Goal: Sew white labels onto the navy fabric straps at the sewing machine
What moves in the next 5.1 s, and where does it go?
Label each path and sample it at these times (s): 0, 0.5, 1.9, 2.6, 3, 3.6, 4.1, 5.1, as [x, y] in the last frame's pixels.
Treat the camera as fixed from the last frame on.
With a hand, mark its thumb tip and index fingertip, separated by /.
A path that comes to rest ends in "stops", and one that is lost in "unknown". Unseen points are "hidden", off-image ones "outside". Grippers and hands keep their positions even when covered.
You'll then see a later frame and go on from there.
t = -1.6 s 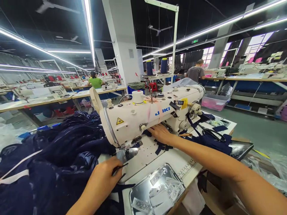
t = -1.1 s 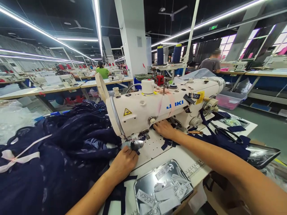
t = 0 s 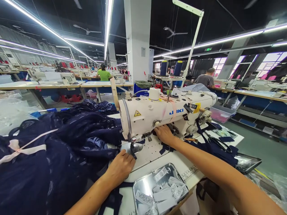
navy fabric strap: [134, 155] [133, 155] [135, 151] [134, 151] [134, 151] [133, 149] [133, 147] [133, 150]
left hand: [129, 159]/[130, 165] [131, 160]/[130, 165] [132, 160]/[135, 159] [133, 161]/[132, 167] [131, 166]/[135, 167] [134, 160]/[138, 161] [134, 157]/[138, 158] [129, 154]/[132, 151]
right hand: [156, 132]/[156, 133] [158, 131]/[156, 131] [140, 155]/[139, 158] [140, 161]/[136, 163] [142, 157]/[137, 158] [143, 151]/[135, 151] [143, 149]/[135, 149] [138, 159]/[134, 153]

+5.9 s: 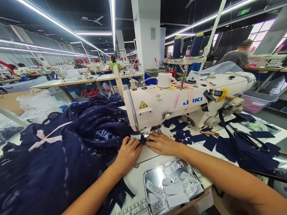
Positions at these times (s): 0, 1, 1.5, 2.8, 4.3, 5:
left hand: [142, 148]/[143, 148] [133, 153]/[139, 147] [140, 145]/[143, 144] [140, 147]/[145, 146] [132, 143]/[140, 139] [134, 139]/[137, 136]
right hand: [150, 147]/[146, 146] [151, 145]/[145, 144] [150, 144]/[145, 145] [150, 145]/[145, 145] [148, 142]/[145, 136] [157, 143]/[155, 145]

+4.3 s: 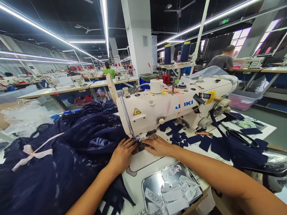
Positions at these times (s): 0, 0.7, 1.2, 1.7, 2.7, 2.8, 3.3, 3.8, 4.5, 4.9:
navy fabric strap: [141, 145] [142, 145] [142, 146] [141, 146] [142, 146] [142, 146] [141, 146] [145, 143] [145, 144] [150, 142]
navy fabric strap: hidden hidden hidden hidden hidden hidden hidden [132, 180] [128, 186] [130, 179]
left hand: [129, 151]/[137, 146] [131, 146]/[134, 143] [131, 146]/[135, 142] [131, 146]/[135, 144] [131, 146]/[136, 142] [131, 146]/[135, 143] [131, 143]/[135, 142] [131, 150]/[134, 148] [120, 185]/[122, 191] [127, 176]/[124, 184]
right hand: [146, 148]/[142, 142] [154, 149]/[152, 150] [153, 150]/[152, 152] [153, 150]/[152, 153] [153, 151]/[152, 153] [153, 151]/[151, 154] [151, 150]/[149, 153] [154, 141]/[153, 142] [152, 155]/[152, 146] [164, 154]/[165, 158]

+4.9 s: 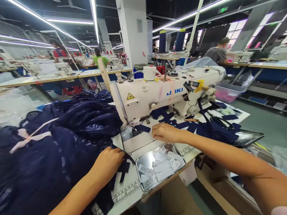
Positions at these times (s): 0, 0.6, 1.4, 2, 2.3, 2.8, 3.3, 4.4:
navy fabric strap: [125, 160] [137, 138] [129, 138] [129, 138] [130, 137] [122, 142] [136, 136] [134, 134]
white label: hidden [152, 156] [133, 147] [130, 143] [131, 143] hidden hidden hidden
left hand: [122, 157]/[120, 164] [138, 136]/[139, 136] [133, 140]/[132, 142] [134, 141]/[132, 141] [134, 141]/[132, 142] [130, 139]/[129, 142] [135, 140]/[134, 143] [132, 144]/[132, 144]
right hand: [156, 137]/[156, 141] [158, 155]/[156, 158] [136, 140]/[139, 137] [129, 136]/[133, 136] [130, 136]/[134, 136] [151, 118]/[153, 115] [154, 125]/[153, 126] [138, 137]/[139, 140]

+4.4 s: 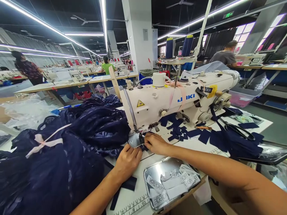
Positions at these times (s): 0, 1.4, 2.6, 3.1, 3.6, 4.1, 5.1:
left hand: [140, 152]/[140, 152] [143, 151]/[146, 152] [143, 144]/[147, 143] [131, 148]/[142, 146] [134, 150]/[143, 143] [131, 147]/[141, 141] [136, 140]/[137, 136]
right hand: [146, 144]/[147, 147] [151, 143]/[144, 142] [149, 137]/[143, 137] [149, 147]/[144, 143] [148, 147]/[143, 142] [147, 148]/[142, 139] [154, 141]/[153, 144]

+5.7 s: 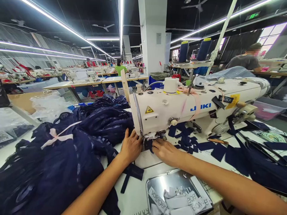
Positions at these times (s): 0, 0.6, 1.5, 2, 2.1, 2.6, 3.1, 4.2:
navy fabric strap: [148, 145] [150, 144] [153, 138] stops
navy fabric strap: [134, 171] [134, 171] [154, 153] [153, 157] [152, 157] [141, 157] [145, 165] [136, 159]
white label: hidden hidden hidden hidden [194, 176] [155, 152] [152, 154] [142, 149]
left hand: [141, 142]/[143, 140] [137, 148]/[140, 144] [151, 150]/[148, 151] [152, 154]/[150, 155] [152, 153]/[149, 155] [146, 151]/[145, 156] [151, 159]/[154, 161] [146, 152]/[142, 159]
right hand: [158, 151]/[155, 153] [159, 143]/[157, 144] [191, 155]/[189, 155] [204, 177]/[201, 182] [198, 170]/[197, 174] [154, 151]/[160, 155] [152, 150]/[154, 153] [150, 147]/[145, 150]

